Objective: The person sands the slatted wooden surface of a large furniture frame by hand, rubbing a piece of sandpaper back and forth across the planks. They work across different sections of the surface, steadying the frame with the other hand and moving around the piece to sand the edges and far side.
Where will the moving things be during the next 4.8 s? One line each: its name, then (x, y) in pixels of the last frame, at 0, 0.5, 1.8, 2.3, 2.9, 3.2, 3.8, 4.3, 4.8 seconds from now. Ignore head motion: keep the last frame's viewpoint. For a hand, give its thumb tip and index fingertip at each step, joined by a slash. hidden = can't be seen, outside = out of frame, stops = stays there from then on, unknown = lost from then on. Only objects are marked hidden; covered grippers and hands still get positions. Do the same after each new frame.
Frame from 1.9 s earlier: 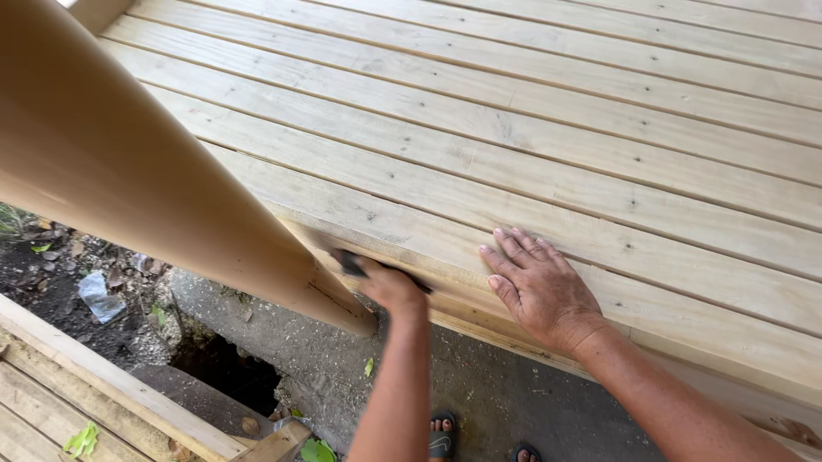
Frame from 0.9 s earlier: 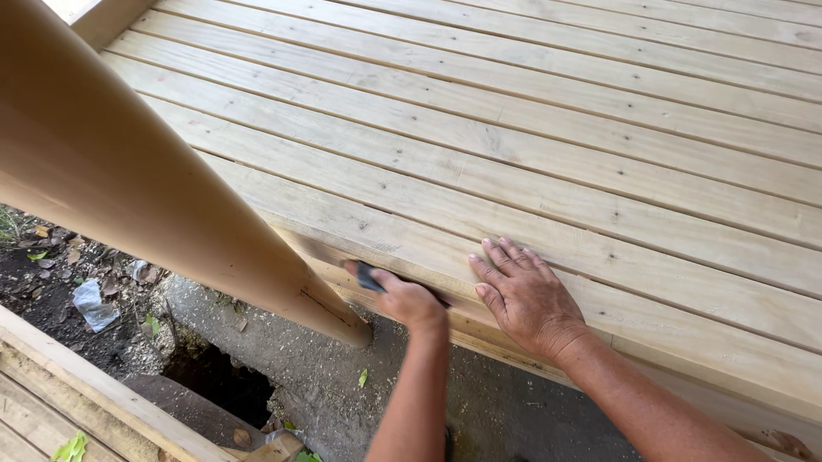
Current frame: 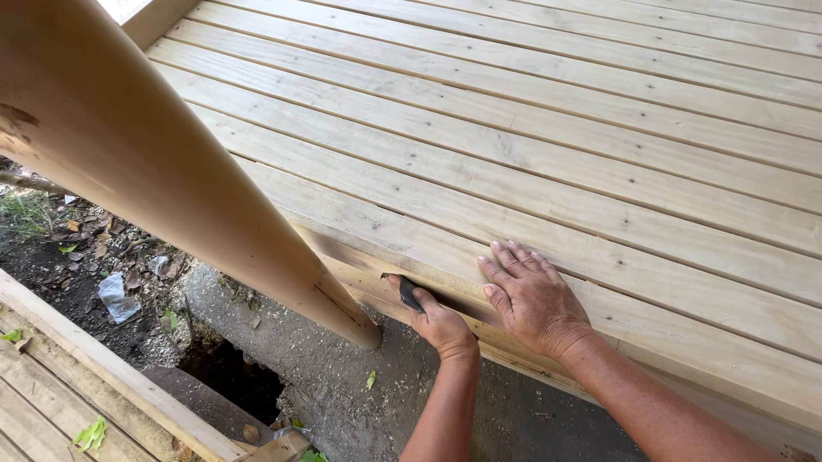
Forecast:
dark gray sandpaper sheet: (411, 294) (401, 284) (351, 245) (367, 252) (407, 272) (326, 227) (365, 265) (396, 289) (404, 291)
left hand: (400, 281)/(379, 268) (399, 276)/(375, 265) (373, 248)/(338, 228) (387, 255)/(353, 231) (439, 277)/(422, 246) (357, 240)/(335, 210) (365, 256)/(353, 250) (386, 278)/(400, 271) (393, 288)/(417, 274)

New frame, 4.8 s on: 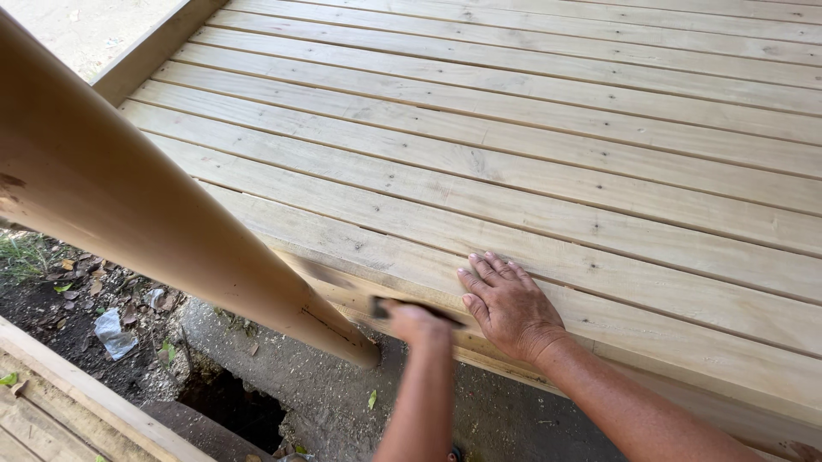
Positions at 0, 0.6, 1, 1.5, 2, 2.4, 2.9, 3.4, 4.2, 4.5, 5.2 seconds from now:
dark gray sandpaper sheet: (396, 308) (501, 339) (443, 312) (448, 309) (426, 306) (445, 312) (420, 297) (416, 286) (505, 318) (439, 289) (540, 330)
left hand: (384, 305)/(407, 290) (462, 324)/(477, 310) (419, 311)/(440, 303) (435, 304)/(463, 300) (427, 307)/(430, 296) (435, 308)/(452, 303) (421, 293)/(425, 284) (428, 287)/(396, 268) (521, 314)/(505, 282) (472, 286)/(456, 258) (570, 320)/(560, 281)
right hand: (466, 294)/(465, 266) (528, 271)/(518, 252) (599, 291)/(590, 270) (614, 302)/(609, 275) (609, 299)/(602, 276) (617, 301)/(610, 278) (625, 300)/(616, 276) (628, 298)/(619, 276) (602, 289)/(595, 264) (596, 285)/(588, 261) (671, 301)/(662, 283)

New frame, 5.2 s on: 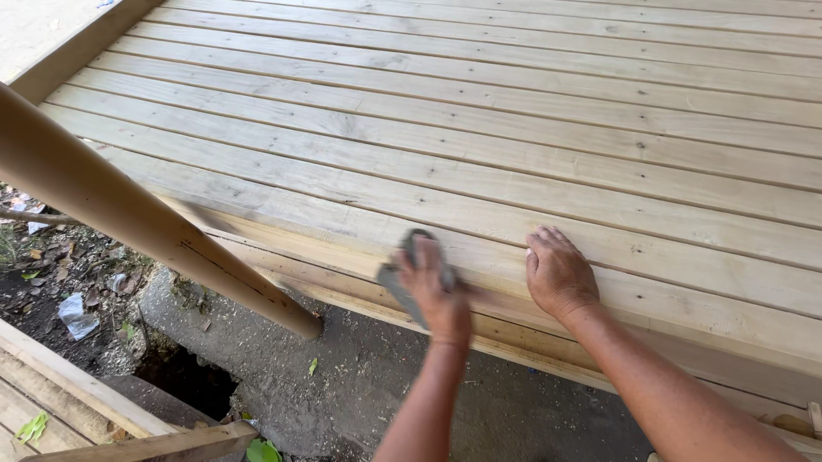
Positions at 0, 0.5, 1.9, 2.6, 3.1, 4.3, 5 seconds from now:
dark gray sandpaper sheet: (414, 275) (408, 273) (340, 256) (366, 261) (308, 246) (289, 241) (243, 233)
left hand: (441, 266)/(431, 231) (441, 267)/(437, 231) (380, 241)/(378, 218) (399, 249)/(395, 220) (340, 230)/(336, 206) (313, 237)/(313, 216) (280, 219)/(276, 205)
right hand: (531, 249)/(531, 236) (539, 254)/(536, 238) (544, 255)/(537, 239) (552, 251)/(549, 236) (543, 253)/(560, 236) (550, 257)/(562, 241) (554, 255)/(564, 240)

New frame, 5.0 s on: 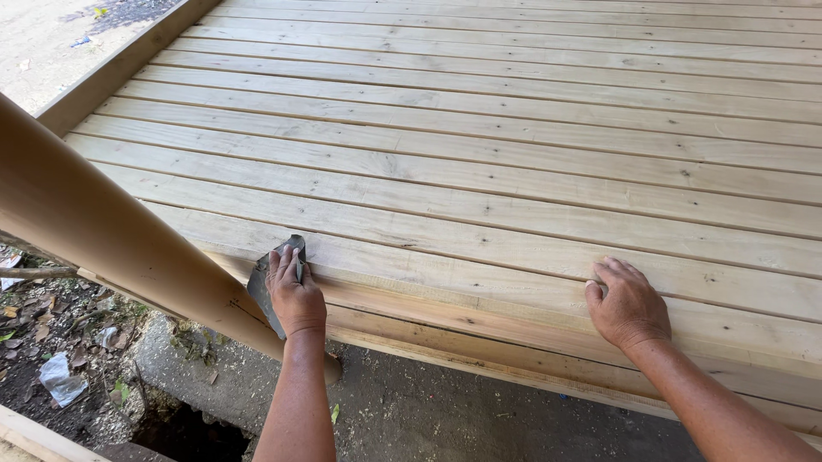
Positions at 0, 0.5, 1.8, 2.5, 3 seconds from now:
dark gray sandpaper sheet: (275, 280) (271, 281) (513, 312) (495, 299) (575, 322)
left hand: (313, 263)/(306, 248) (307, 270)/(300, 246) (538, 339)/(552, 291) (529, 318)/(540, 295) (618, 341)/(632, 307)
right hand: (595, 282)/(600, 265) (598, 282)/(602, 264) (594, 278)/(593, 263) (579, 278)/(570, 250) (619, 270)/(604, 253)

